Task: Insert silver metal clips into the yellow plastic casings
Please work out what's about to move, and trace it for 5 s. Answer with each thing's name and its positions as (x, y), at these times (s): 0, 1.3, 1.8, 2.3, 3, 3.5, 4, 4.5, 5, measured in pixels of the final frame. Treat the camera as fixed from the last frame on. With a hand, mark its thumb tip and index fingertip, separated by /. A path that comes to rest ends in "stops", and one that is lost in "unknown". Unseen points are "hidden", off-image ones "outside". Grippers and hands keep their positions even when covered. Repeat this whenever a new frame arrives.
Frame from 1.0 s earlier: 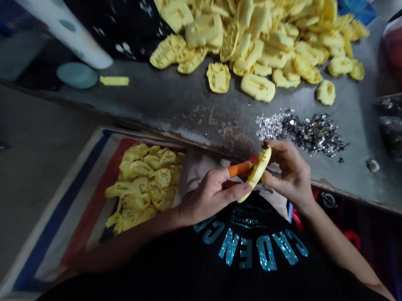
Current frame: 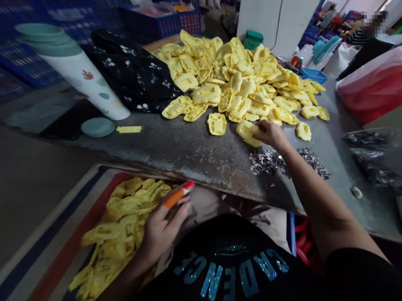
yellow plastic casing: (249, 134) (254, 210) (252, 211) (264, 217) (264, 227) (264, 227) (268, 232) (270, 221) (251, 222)
silver metal clip: hidden (302, 187) (309, 190) (293, 200) (279, 207) (280, 211) hidden hidden hidden
right hand: (250, 134)/(254, 129) (304, 186)/(303, 188) (310, 192)/(306, 191) (294, 202)/(295, 202) (281, 213)/(278, 213) (282, 216)/(277, 214) (275, 223)/(274, 208) (275, 214)/(280, 204) (264, 208)/(260, 205)

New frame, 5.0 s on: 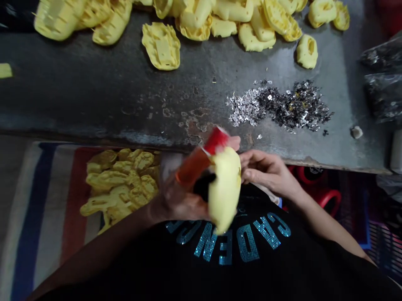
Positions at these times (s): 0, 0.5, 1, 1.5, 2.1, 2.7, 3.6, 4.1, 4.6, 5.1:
yellow plastic casing: (224, 188) (217, 161) (235, 184) (236, 190) (237, 191) (238, 188) (239, 187) (241, 185) (241, 183) (238, 182)
silver metal clip: hidden hidden (248, 169) (246, 177) (246, 177) (243, 177) (248, 178) (251, 174) (249, 172) hidden
left hand: (219, 206)/(224, 144) (206, 148)/(229, 140) (235, 165)/(252, 168) (235, 169)/(253, 168) (233, 169)/(254, 164) (237, 166)/(256, 162) (231, 165)/(250, 158) (232, 162)/(251, 160) (231, 160)/(249, 156) (233, 175)/(243, 156)
right hand: (243, 168)/(240, 164) (260, 134)/(257, 138) (247, 181)/(254, 168) (248, 182)/(252, 172) (246, 185)/(253, 173) (241, 178)/(250, 167) (244, 185)/(252, 181) (243, 185)/(258, 178) (246, 179)/(255, 176) (241, 183)/(241, 155)

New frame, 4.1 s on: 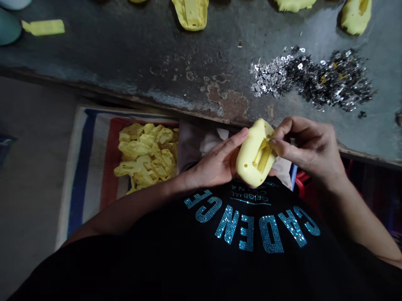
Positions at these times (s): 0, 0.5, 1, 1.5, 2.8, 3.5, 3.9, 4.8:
yellow plastic casing: (256, 153) (256, 151) (254, 148) (244, 137) (233, 117) (244, 136) (245, 137) (254, 137)
silver metal clip: hidden hidden hidden hidden (279, 115) (260, 127) (254, 127) hidden
left hand: (249, 127)/(269, 133) (249, 125)/(267, 129) (252, 133)/(261, 127) (237, 141)/(243, 145) (225, 91)/(247, 108) (243, 105)/(265, 120) (238, 106)/(264, 121) (258, 151)/(255, 107)
right hand: (261, 147)/(276, 147) (264, 143)/(273, 144) (258, 148)/(261, 119) (252, 135)/(259, 105) (280, 117)/(279, 111) (262, 133)/(254, 129) (259, 135)/(246, 131) (250, 139)/(255, 104)

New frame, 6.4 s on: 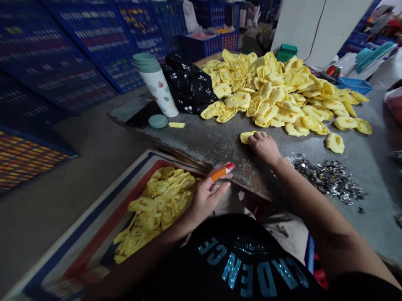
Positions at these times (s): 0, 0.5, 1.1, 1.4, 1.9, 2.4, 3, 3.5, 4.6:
yellow plastic casing: (249, 137) (260, 185) (302, 231) (277, 214) (288, 220) (289, 216) (287, 217) (284, 220) (288, 224)
silver metal clip: (361, 210) (361, 210) (361, 210) (361, 208) (353, 212) (350, 212) (301, 208) (298, 210) hidden
left hand: (229, 182)/(229, 169) (246, 177)/(248, 173) (290, 217)/(293, 222) (275, 200)/(278, 202) (286, 202)/(282, 206) (283, 197)/(289, 213) (289, 200)/(293, 216) (288, 201)/(292, 215) (291, 217)/(292, 205)
right hand: (251, 145)/(247, 144) (273, 184)/(266, 186) (295, 241)/(292, 234) (363, 210)/(358, 209) (354, 212)/(350, 214) (353, 217)/(350, 216) (304, 217)/(299, 212) (302, 218)/(297, 211) (292, 218)/(296, 208)

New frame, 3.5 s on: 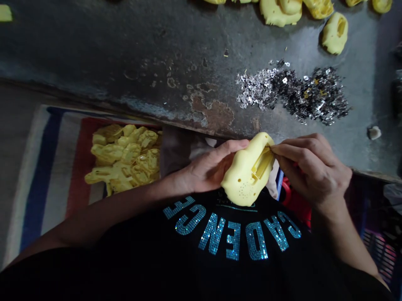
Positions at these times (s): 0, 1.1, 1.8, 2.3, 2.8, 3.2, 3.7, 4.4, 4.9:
yellow plastic casing: (248, 170) (252, 173) (248, 167) (200, 109) (225, 124) (232, 133) (235, 148) (237, 151) (240, 151)
silver metal clip: hidden hidden hidden hidden (276, 112) (271, 123) (254, 139) (247, 137) hidden
left hand: (257, 140)/(264, 154) (258, 164)/(263, 143) (214, 167)/(227, 125) (206, 127)/(207, 84) (216, 124)/(232, 114) (219, 119)/(246, 130) (227, 131)/(255, 139) (229, 131)/(261, 135) (239, 152)/(245, 130)
right hand: (275, 155)/(268, 151) (262, 160)/(268, 146) (242, 145)/(250, 141) (276, 111)/(271, 112) (279, 114)/(277, 113) (274, 127)/(270, 127) (256, 144)/(256, 142) (252, 145)/(240, 144) (247, 146)/(245, 118)

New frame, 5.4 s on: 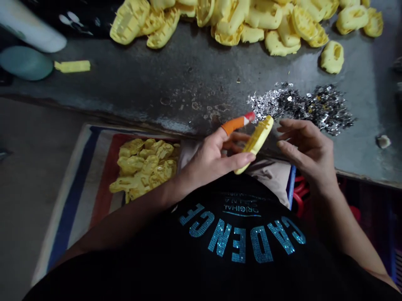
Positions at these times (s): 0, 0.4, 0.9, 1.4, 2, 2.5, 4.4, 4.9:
yellow plastic casing: (254, 145) (246, 112) (214, 131) (231, 142) (237, 146) (245, 156) (265, 161) (237, 159)
silver metal clip: hidden hidden hidden (269, 137) (265, 140) (263, 150) hidden hidden
left hand: (257, 155)/(251, 122) (247, 139)/(239, 103) (209, 129)/(214, 112) (220, 134)/(238, 133) (228, 135)/(247, 142) (240, 144)/(257, 148) (258, 186)/(260, 154) (239, 169)/(246, 131)
right hand: (276, 145)/(278, 127) (285, 142)/(280, 141) (267, 122)/(266, 122) (274, 139)/(271, 140) (268, 140)/(267, 138) (266, 154)/(261, 153) (262, 163)/(272, 136) (252, 154)/(253, 131)

